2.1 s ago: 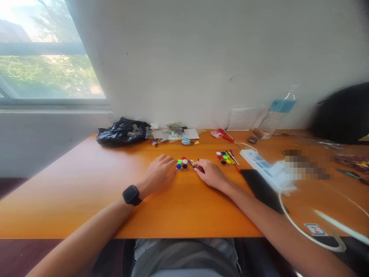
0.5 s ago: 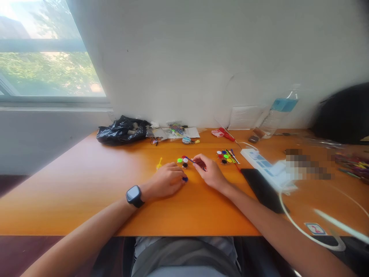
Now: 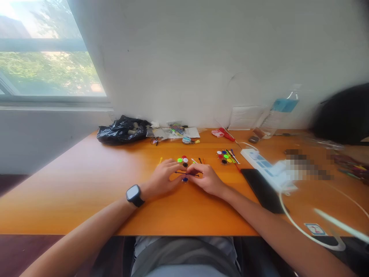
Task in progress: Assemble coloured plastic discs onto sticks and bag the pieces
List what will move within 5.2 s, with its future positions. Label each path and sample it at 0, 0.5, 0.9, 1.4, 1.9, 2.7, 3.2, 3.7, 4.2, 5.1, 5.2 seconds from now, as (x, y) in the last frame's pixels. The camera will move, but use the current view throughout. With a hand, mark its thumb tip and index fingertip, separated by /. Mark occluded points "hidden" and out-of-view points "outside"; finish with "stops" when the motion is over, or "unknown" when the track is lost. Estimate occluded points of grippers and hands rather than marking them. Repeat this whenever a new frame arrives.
blue plastic stick: (186, 173) (184, 176) (185, 178) (185, 178) (186, 178) (187, 178) (186, 178) (186, 182) stops
left hand: (184, 176)/(188, 173) (183, 177)/(186, 178) (183, 179)/(184, 181) (184, 179)/(186, 181) (185, 179)/(185, 181) (185, 181)/(186, 183) (185, 182)/(185, 183) (175, 162)/(179, 169) (182, 167)/(184, 170) (173, 169)/(184, 160) (173, 169)/(183, 161)
right hand: (186, 176)/(185, 176) (188, 177)/(186, 178) (188, 179)/(186, 180) (187, 180)/(187, 181) (188, 179)/(188, 180) (188, 179)/(187, 182) (187, 177)/(188, 179) (193, 163)/(197, 172) (198, 156)/(201, 165) (199, 168)/(199, 169) (199, 167)/(199, 169)

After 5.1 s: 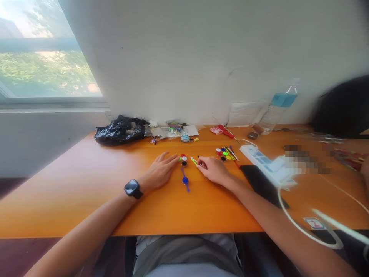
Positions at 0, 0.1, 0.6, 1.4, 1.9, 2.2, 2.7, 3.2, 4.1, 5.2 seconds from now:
blue plastic disc: (185, 180) (185, 180) (185, 180) (185, 180) (185, 179) (180, 177) hidden hidden (165, 164) hidden
blue plastic stick: (186, 181) (186, 181) (186, 181) (186, 181) (186, 180) (182, 179) (173, 171) (171, 170) (164, 162) hidden
green plastic disc: (179, 159) (179, 159) (175, 165) hidden hidden hidden hidden hidden (187, 177) (186, 177)
green plastic stick: (195, 164) (195, 163) (196, 161) (192, 159) (192, 160) (191, 159) (192, 160) (192, 160) (190, 159) (186, 166)
left hand: (173, 168)/(183, 158) (172, 167)/(182, 159) (174, 167)/(178, 166) (178, 165)/(174, 172) (189, 183)/(187, 182) (182, 178)/(182, 181) (172, 166)/(172, 166) (169, 162)/(173, 160) (189, 181)/(191, 178) (183, 168)/(185, 169)
right hand: (198, 166)/(199, 167) (198, 165)/(199, 166) (199, 162)/(199, 164) (200, 163)/(194, 165) (199, 164)/(193, 166) (199, 164)/(193, 166) (199, 165)/(193, 167) (199, 165)/(193, 166) (198, 164)/(193, 165) (189, 168)/(187, 166)

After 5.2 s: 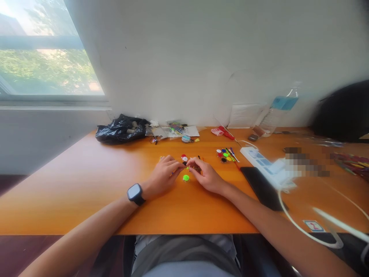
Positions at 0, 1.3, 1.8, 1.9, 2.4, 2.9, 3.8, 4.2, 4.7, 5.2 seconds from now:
green plastic stick: (186, 167) (185, 173) (183, 176) (185, 176) (186, 177) (183, 177) (186, 178) stops
left hand: (183, 169)/(185, 170) (181, 175)/(182, 179) (184, 177)/(186, 179) (185, 177)/(186, 180) (184, 177)/(185, 181) (186, 178)/(184, 181) (174, 158)/(178, 164) (176, 159)/(177, 165) (176, 159)/(178, 164) (178, 161)/(186, 165)
right hand: (189, 169)/(187, 167) (189, 174)/(190, 176) (190, 176)/(190, 178) (189, 176)/(190, 178) (190, 176)/(190, 178) (189, 178)/(191, 179) (195, 160)/(193, 167) (198, 156)/(200, 162) (201, 163)/(202, 163) (202, 161)/(203, 164)

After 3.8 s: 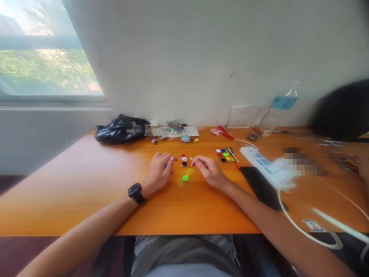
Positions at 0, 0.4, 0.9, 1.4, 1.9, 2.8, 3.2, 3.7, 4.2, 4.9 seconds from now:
black plastic disc: (184, 164) (184, 164) (184, 164) (184, 164) (184, 164) (178, 164) (175, 164) (177, 160) (184, 165) (195, 163)
black plastic stick: (202, 163) (202, 165) (200, 160) (201, 161) (200, 159) (202, 156) (201, 155) (199, 155) (191, 164) (195, 158)
left hand: (174, 158)/(178, 164) (176, 159)/(177, 165) (176, 159)/(178, 164) (178, 161)/(186, 165) (179, 163)/(189, 162) (178, 161)/(180, 169) (176, 166)/(177, 167) (178, 162)/(180, 162) (183, 168)/(186, 165) (188, 176)/(192, 163)
right hand: (195, 159)/(193, 167) (199, 156)/(200, 162) (201, 163)/(202, 163) (202, 161)/(203, 164) (202, 159)/(203, 161) (205, 157)/(205, 159) (204, 158)/(203, 160) (203, 158)/(196, 160) (187, 169)/(185, 168) (195, 159)/(195, 165)

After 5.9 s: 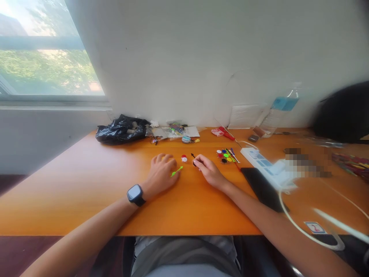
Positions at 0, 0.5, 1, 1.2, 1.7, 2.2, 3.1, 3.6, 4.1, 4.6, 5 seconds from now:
blue plastic disc: hidden hidden hidden hidden hidden (166, 164) hidden hidden (159, 160) stops
blue plastic stick: hidden hidden (168, 158) (169, 157) (168, 161) (166, 164) (162, 156) (160, 157) stops
green plastic disc: (174, 174) (172, 172) hidden hidden hidden hidden hidden hidden (155, 167) stops
green plastic stick: (177, 171) (176, 169) hidden hidden hidden (167, 168) (162, 162) (159, 164) (153, 169) stops
black plastic disc: (195, 164) (194, 166) hidden hidden hidden hidden hidden hidden (185, 177) stops
black plastic stick: (195, 158) (193, 162) (190, 168) (189, 168) (189, 169) (189, 170) (189, 171) (190, 169) (186, 172) (190, 171) (188, 167)
left hand: (181, 170)/(176, 169) (179, 169)/(179, 163) (165, 163)/(169, 156) (171, 164)/(171, 152) (173, 166)/(172, 156) (174, 166)/(173, 166) (163, 163)/(164, 159) (177, 167)/(178, 154) (187, 180)/(185, 177) (186, 181)/(189, 179) (182, 169)/(185, 164)
right hand: (194, 160)/(196, 166) (193, 162)/(197, 169) (189, 169)/(197, 176) (189, 172)/(194, 176) (189, 174)/(191, 175) (189, 175)/(191, 175) (189, 174)/(191, 176) (189, 171)/(189, 172) (186, 173)/(187, 176) (195, 173)/(192, 173) (193, 167)/(190, 167)

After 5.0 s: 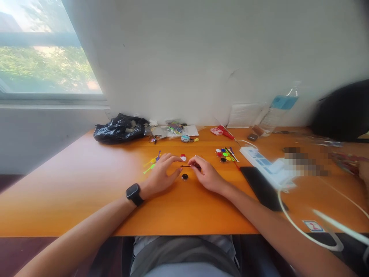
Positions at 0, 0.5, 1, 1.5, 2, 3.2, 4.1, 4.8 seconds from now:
black plastic stick: (187, 166) (185, 168) (185, 170) (185, 172) (185, 175) (185, 175) (186, 175) (186, 181)
left hand: (181, 168)/(184, 163) (179, 169)/(181, 170) (179, 171)/(181, 173) (183, 174)/(185, 175) (183, 176)/(184, 177) (185, 176)/(182, 179) (185, 175)/(183, 179) (173, 159)/(178, 161)
right hand: (193, 166)/(189, 167) (189, 167)/(188, 168) (188, 169)/(188, 171) (188, 172)/(188, 174) (188, 174)/(188, 176) (188, 175)/(189, 177) (188, 171)/(190, 174) (197, 155)/(193, 162)

